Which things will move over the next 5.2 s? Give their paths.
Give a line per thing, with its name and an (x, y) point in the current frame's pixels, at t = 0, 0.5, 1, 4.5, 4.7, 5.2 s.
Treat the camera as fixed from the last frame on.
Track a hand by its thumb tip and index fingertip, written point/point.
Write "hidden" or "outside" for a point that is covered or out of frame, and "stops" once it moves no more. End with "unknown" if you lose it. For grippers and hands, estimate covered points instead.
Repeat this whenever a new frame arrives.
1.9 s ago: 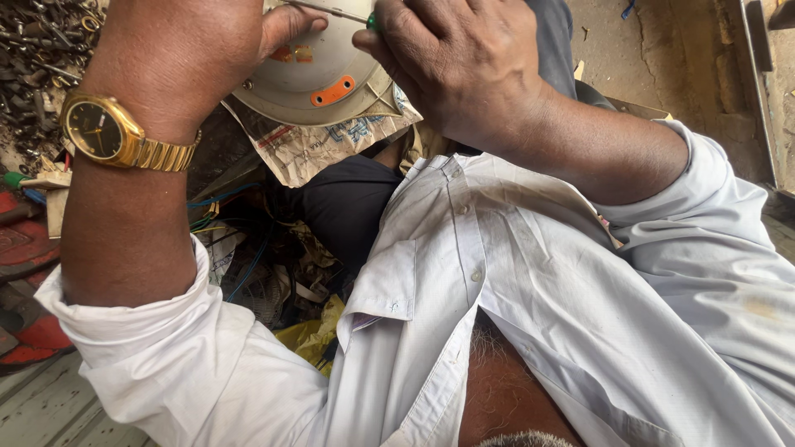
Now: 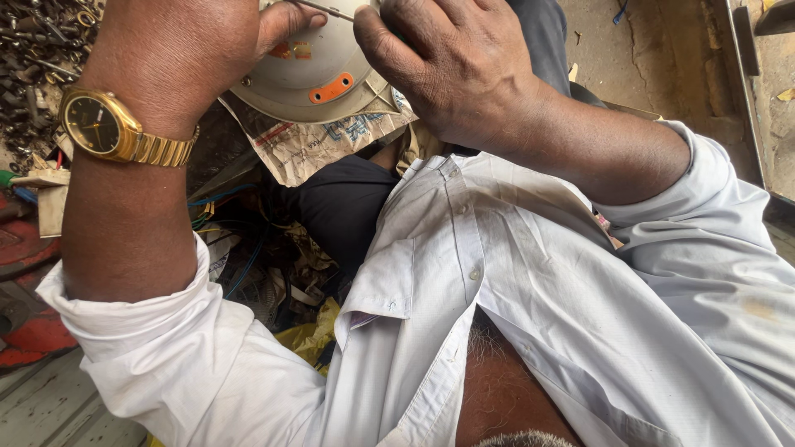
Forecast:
green-handled screwdriver: (355, 20) (356, 21) (368, 26) outside outside outside
round cream fan motor housing with orange tabs: hidden (305, 40) (306, 43) (309, 13) outside outside
right hand: (409, 51)/(373, 22) (376, 52)/(370, 14) (409, 73)/(355, 20) outside outside outside

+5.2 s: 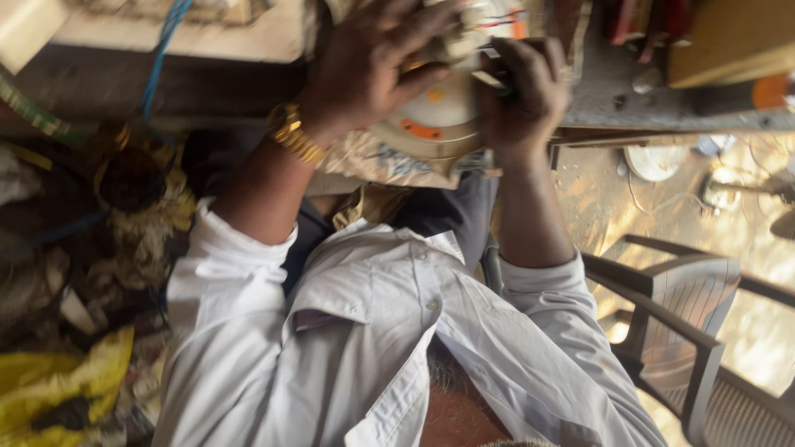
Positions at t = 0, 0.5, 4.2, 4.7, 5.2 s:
round cream fan motor housing with orange tabs: (435, 68) (442, 60) hidden hidden (378, 99)
left hand: (441, 77)/(449, 3) (453, 67)/outside unknown

